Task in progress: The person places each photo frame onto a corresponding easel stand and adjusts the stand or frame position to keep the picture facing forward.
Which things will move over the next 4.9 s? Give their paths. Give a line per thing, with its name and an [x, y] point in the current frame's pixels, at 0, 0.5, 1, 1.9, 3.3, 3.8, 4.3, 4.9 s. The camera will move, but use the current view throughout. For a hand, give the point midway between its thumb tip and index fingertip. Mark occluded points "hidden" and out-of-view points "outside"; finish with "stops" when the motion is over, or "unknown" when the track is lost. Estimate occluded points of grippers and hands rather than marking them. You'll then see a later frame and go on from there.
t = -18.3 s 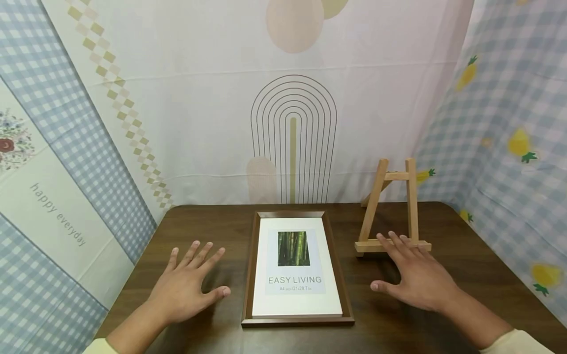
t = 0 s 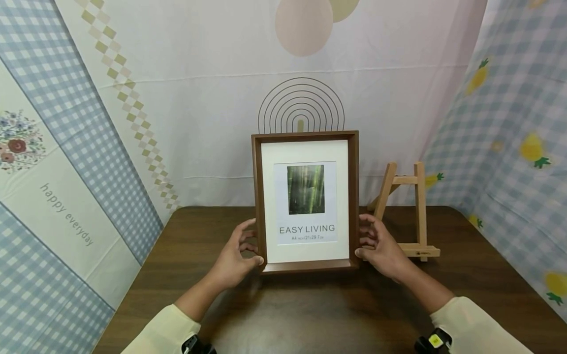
brown wooden photo frame: [307, 206] [309, 204] [311, 202] [315, 199] [318, 194] stops
left hand: [261, 239] [263, 237] [265, 235] [268, 232] [272, 227] stops
right hand: [360, 233] [363, 230] [365, 228] [368, 226] [372, 223] stops

